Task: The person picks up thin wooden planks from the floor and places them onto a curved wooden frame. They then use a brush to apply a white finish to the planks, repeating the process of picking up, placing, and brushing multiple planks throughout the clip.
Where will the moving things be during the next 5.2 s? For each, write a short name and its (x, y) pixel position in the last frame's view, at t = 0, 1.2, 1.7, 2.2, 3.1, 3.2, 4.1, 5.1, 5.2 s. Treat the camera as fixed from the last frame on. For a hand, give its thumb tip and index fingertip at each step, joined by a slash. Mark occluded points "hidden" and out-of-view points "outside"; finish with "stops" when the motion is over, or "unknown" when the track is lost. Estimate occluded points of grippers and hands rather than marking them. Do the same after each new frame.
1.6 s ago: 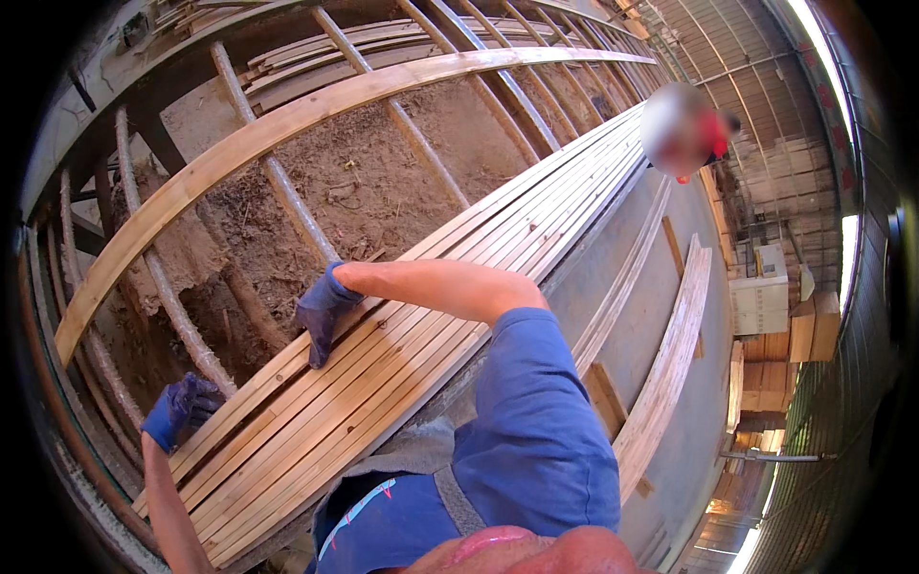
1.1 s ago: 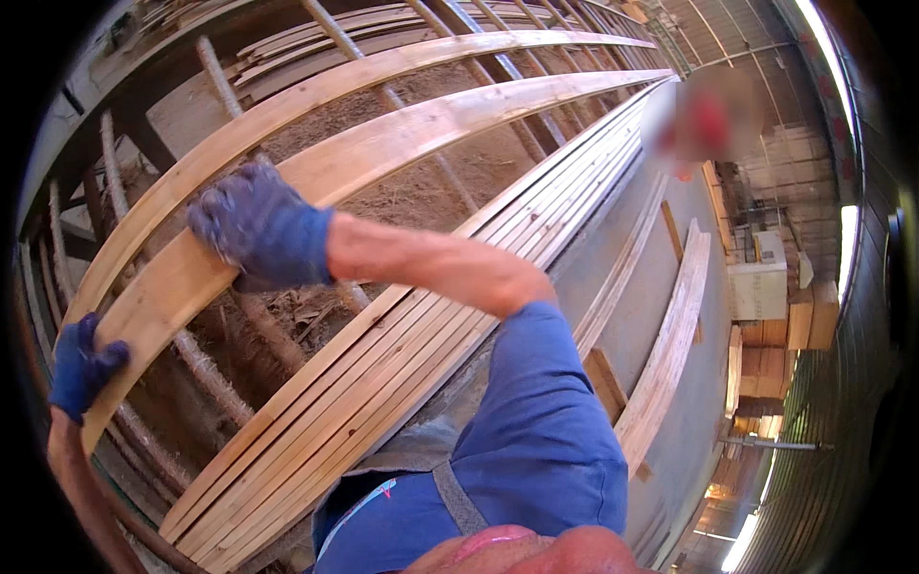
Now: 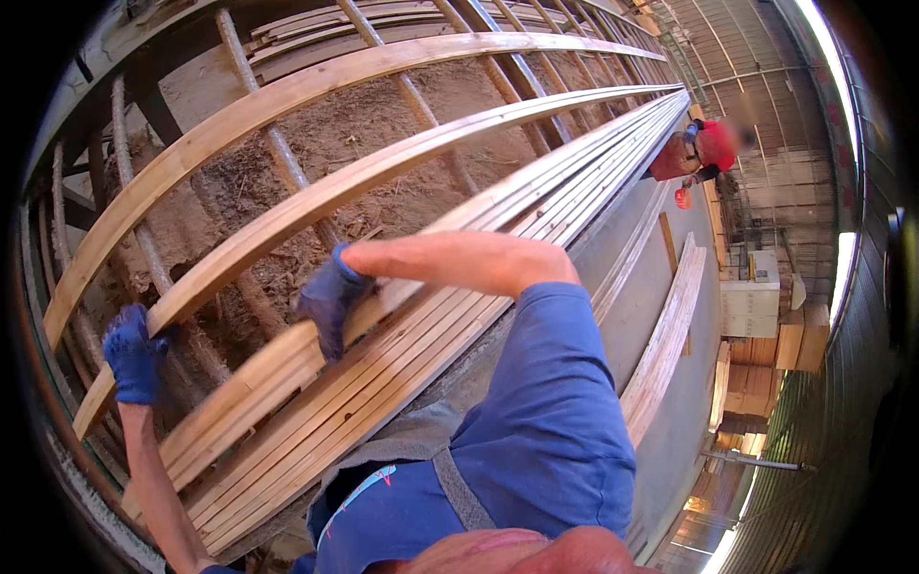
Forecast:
teal and white glue applicator box: hidden hidden hidden (300, 521) (300, 521) (300, 521) (295, 510) (505, 300) (448, 319)
pair of long thin wooden planks: (388, 162) (350, 171) (299, 254) (284, 307) (265, 294) (265, 294) hidden hidden hidden
bunch of three long thin wooden planks: (416, 265) (413, 305) (313, 367) (297, 331) (282, 322) (282, 322) hidden hidden hidden
left hand: (168, 330)/(145, 317) (164, 316)/(149, 300) (228, 339)/(194, 335) (237, 367)/(217, 381) (373, 493)/(357, 488) (380, 488)/(369, 482) (484, 499)/(486, 488) (442, 445)/(447, 438) (434, 451)/(440, 442)
right hand: (341, 359)/(316, 339) (329, 375)/(325, 340) (334, 342)/(325, 329) (333, 259)/(339, 241) (331, 239)/(335, 222) (328, 240)/(334, 228) (306, 485)/(302, 473) (510, 238)/(502, 237) (464, 248)/(455, 242)

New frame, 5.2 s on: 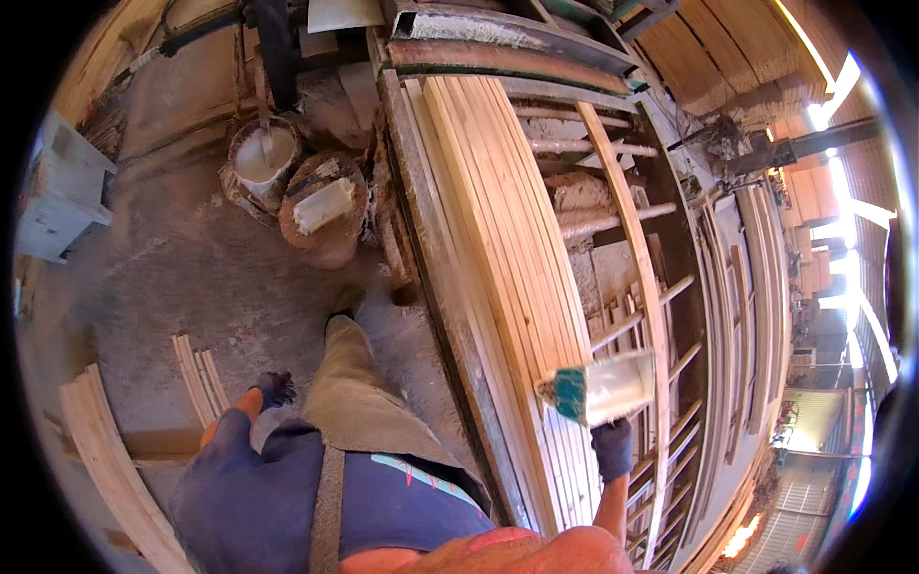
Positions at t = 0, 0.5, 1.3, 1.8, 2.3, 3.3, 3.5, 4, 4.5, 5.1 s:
teal and white glue applicator box: (600, 389) (501, 48) (569, 361) (467, 41) (503, 60) (624, 506) (623, 496) outside outside outside
left hand: (290, 373)/(295, 383) (270, 354)/(280, 363) (309, 362)/(316, 373) (292, 313)/(300, 318) (284, 315)/(291, 325) (505, 520)/(503, 519) (462, 516)/(462, 512) outside/(440, 571) outside outside
right hand: (600, 416)/(597, 412) (511, 74)/(514, 83) (575, 395)/(578, 398) (474, 75)/(484, 77) (516, 99)/(518, 101) (619, 505)/(616, 498) (617, 493)/(615, 485) outside outside outside

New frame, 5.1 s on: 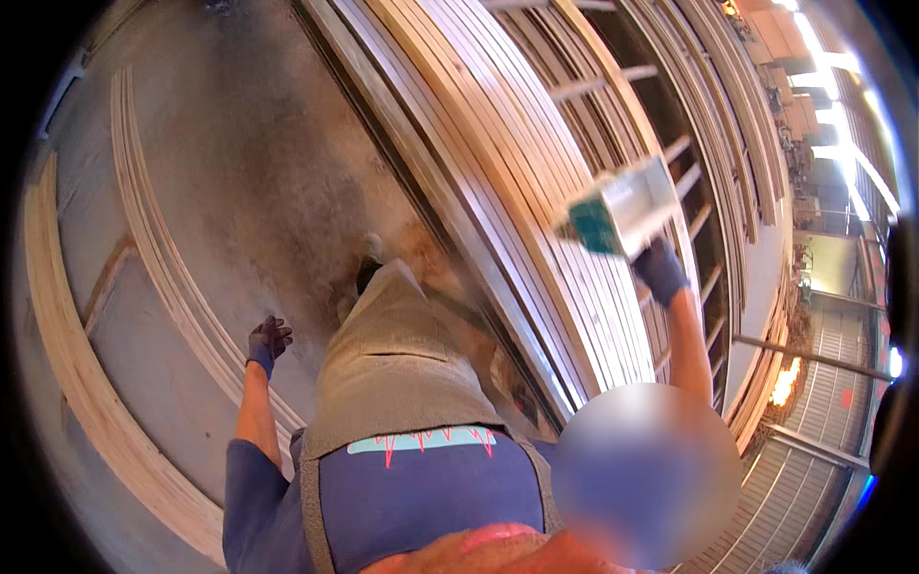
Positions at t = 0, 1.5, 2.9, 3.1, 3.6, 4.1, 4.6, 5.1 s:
teal and white glue applicator box: (623, 210) (666, 462) (662, 532) (658, 535) (655, 511) (647, 522) (656, 535) (658, 528)
left hand: (274, 316)/(284, 321) (501, 519)/(501, 517) (554, 543)/(552, 542) (550, 545)/(549, 545) (542, 542)/(541, 541) (547, 542)/(544, 540) (561, 540)/(558, 539) (561, 540)/(558, 538)
right hand: (628, 246)/(623, 235) (662, 474)/(662, 468) (658, 538)/(661, 535) (653, 544)/(657, 539) (655, 515)/(656, 509) (644, 528)/(645, 525) (656, 542)/(657, 538) (653, 534)/(655, 531)

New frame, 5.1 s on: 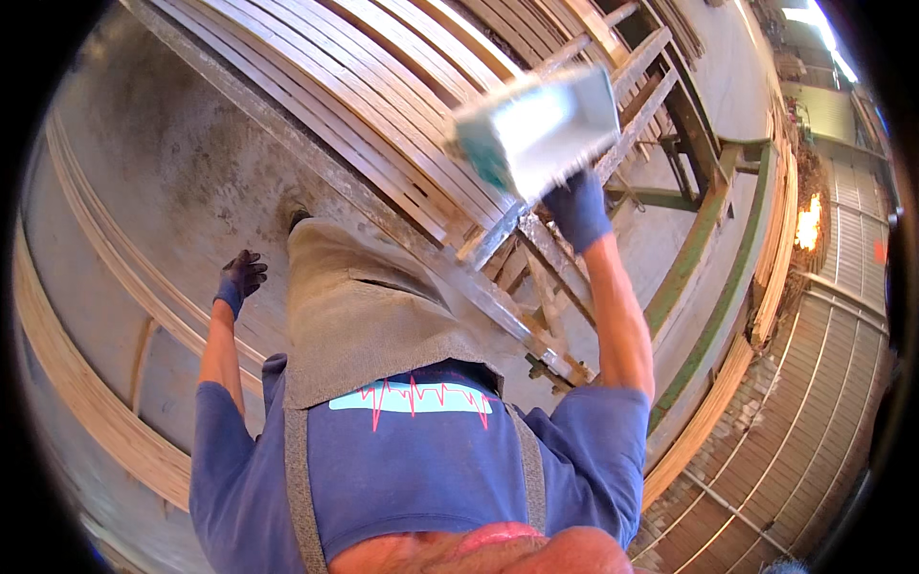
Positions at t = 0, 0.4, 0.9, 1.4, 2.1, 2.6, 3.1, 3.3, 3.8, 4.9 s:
teal and white glue applicator box: (537, 133) (617, 197) (598, 144) (579, 208) (480, 99) outside hidden hidden hidden hidden
left hand: (246, 254)/(258, 261) (266, 311)/(277, 319) (251, 295)/(259, 304) (266, 298)/(273, 307) (227, 287)/(237, 293) (163, 142)/(171, 147) (102, 155)/(109, 157) (96, 108)/(100, 112) (82, 128)/(83, 134) (69, 122)/(72, 125)
right hand: (538, 182)/(540, 165) (614, 238)/(619, 222) (597, 183)/(606, 175) (572, 249)/(574, 227) (485, 149)/(490, 128) outside unknown

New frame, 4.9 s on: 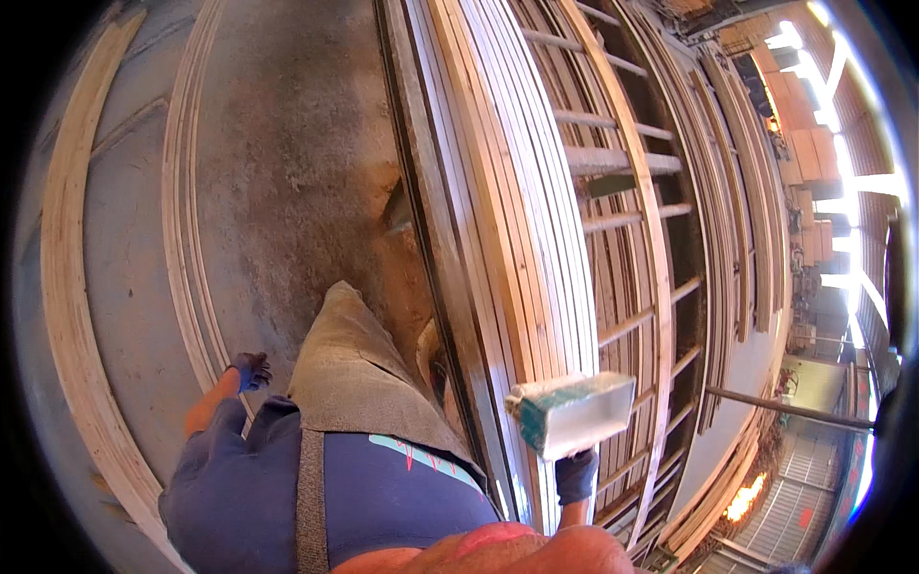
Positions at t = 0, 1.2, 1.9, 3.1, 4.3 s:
teal and white glue applicator box: (574, 412) outside outside outside outside
left hand: (263, 352)/(270, 363) (277, 39)/(281, 47) (259, 3)/(259, 9) outside outside
right hand: (556, 444)/(565, 436) outside outside outside outside

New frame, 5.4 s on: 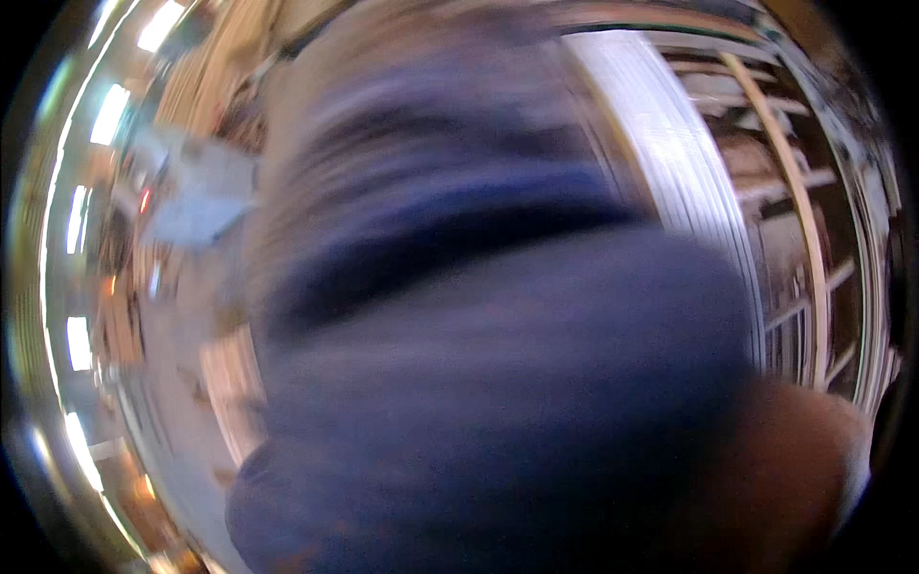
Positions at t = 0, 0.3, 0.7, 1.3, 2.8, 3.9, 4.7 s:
bundle of long glue-coated wooden planks: (707, 194) (707, 194) (707, 194) (707, 194) (697, 219) (756, 321) (739, 236)
left hand: (416, 329)/(417, 331) (465, 219)/(474, 222) (544, 32)/(557, 32) outside (661, 18)/(638, 14) (661, 12)/(663, 27) (668, 11)/(668, 27)
right hand: (599, 323)/(589, 283) (607, 234)/(594, 193) (693, 148)/(691, 118) (804, 133)/(807, 108) (837, 347)/(851, 332) (738, 254)/(730, 268) (747, 296)/(727, 291)

